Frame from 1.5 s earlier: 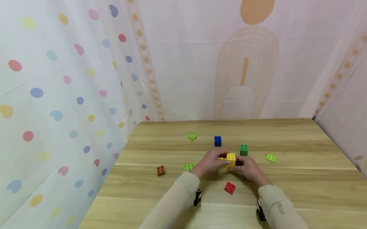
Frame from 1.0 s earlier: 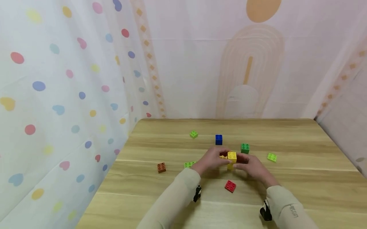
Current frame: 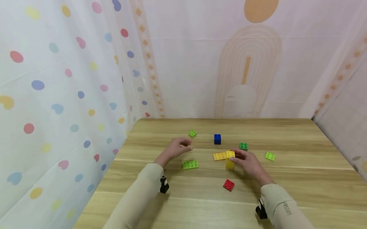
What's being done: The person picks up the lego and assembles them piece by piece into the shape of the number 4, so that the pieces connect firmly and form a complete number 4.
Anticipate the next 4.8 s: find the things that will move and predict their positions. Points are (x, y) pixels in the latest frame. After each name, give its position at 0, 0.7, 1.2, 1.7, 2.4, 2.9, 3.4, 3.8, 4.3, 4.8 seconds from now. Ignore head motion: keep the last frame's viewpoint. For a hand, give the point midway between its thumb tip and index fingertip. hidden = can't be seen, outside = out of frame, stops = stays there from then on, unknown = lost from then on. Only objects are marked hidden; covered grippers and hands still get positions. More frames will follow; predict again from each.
long lime green lego plate: (190, 165) (190, 165) (193, 165) (193, 165) (201, 152) (208, 149) (215, 147) (225, 148) (228, 150) (229, 152)
left hand: (184, 144) (180, 163) (181, 164) (181, 165) (188, 155) (197, 150) (203, 149) (212, 149) (216, 152) (217, 153)

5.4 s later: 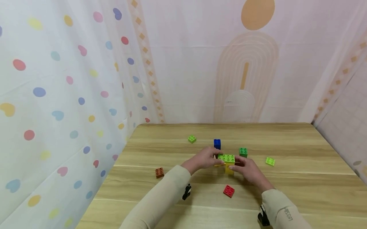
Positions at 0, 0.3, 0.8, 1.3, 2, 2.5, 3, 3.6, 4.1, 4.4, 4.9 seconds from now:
long yellow lego plate: (218, 165) (218, 165) (218, 165) (218, 165) (218, 165) (218, 161) (218, 162) (213, 160) (205, 151) (204, 147) (215, 151)
left hand: (216, 158) (216, 158) (216, 158) (204, 150) (203, 157) (209, 160) (210, 162) (206, 161) (197, 152) (196, 149) (205, 152)

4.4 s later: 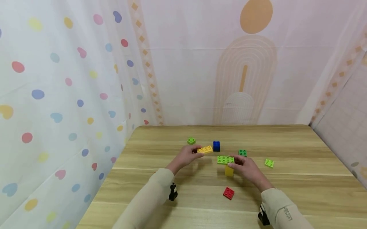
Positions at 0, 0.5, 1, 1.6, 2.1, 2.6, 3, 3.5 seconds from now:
long yellow lego plate: (205, 149) (216, 154) (218, 157) stops
left hand: (195, 151) (205, 154) (208, 157) (208, 158) (209, 158) (210, 158) (207, 153) (190, 138)

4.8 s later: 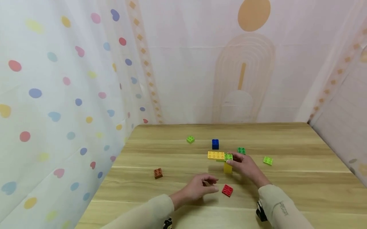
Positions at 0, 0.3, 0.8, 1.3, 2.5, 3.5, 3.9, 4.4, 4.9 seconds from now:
red lego plate: (227, 190) (227, 190) (228, 191) (228, 191) (218, 182) (203, 165) (203, 162) (206, 158) (210, 159)
left hand: (209, 183) (219, 185) (220, 187) (219, 190) (210, 181) (195, 166) (195, 162) (199, 158) (203, 157)

